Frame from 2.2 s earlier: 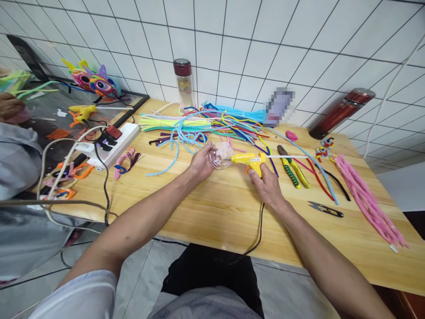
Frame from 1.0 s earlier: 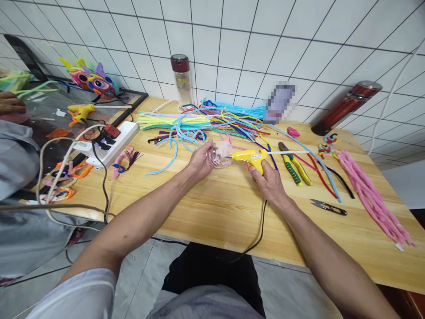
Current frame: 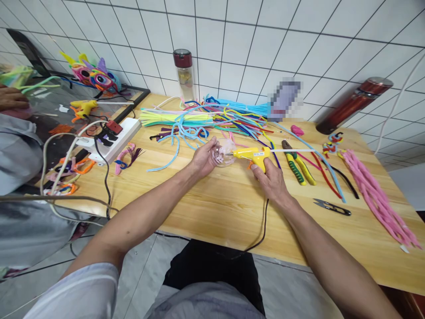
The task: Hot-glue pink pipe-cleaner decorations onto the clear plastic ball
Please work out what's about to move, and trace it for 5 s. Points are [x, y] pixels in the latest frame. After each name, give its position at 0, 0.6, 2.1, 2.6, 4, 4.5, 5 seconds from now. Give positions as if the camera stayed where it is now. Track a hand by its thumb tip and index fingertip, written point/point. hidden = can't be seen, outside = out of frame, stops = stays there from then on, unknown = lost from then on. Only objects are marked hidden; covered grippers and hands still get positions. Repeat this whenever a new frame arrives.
left hand: [217, 135]/[218, 144] [218, 135]/[218, 145] [221, 135]/[220, 145] [214, 132]/[215, 145] [212, 134]/[225, 137] stops

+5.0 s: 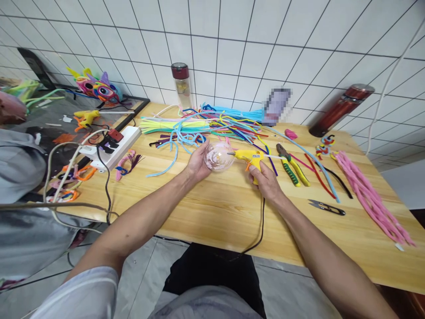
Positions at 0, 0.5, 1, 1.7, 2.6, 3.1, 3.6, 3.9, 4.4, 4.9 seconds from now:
left hand: [209, 140]/[222, 142] [208, 141]/[221, 143] [208, 141]/[221, 142] [211, 140]/[221, 144] [213, 139]/[209, 154] [215, 140]/[210, 155] [215, 138]/[211, 155] [215, 138]/[211, 156] [217, 142]/[213, 160] [217, 142]/[214, 159]

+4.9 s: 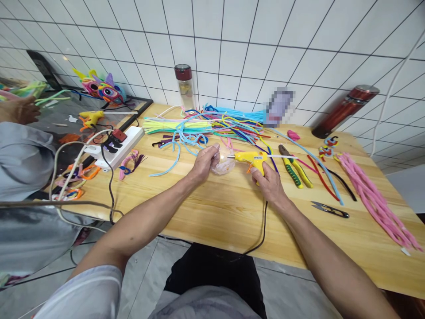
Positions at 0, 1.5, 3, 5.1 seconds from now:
left hand: [220, 142]/[216, 159] [220, 142]/[218, 161] [216, 138]/[209, 155] [213, 135]/[212, 156]

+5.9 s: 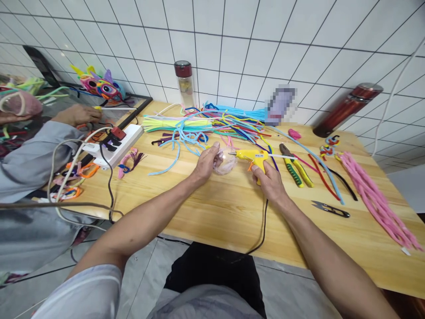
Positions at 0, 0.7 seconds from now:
left hand: [220, 138]/[218, 157] [207, 135]/[216, 145]

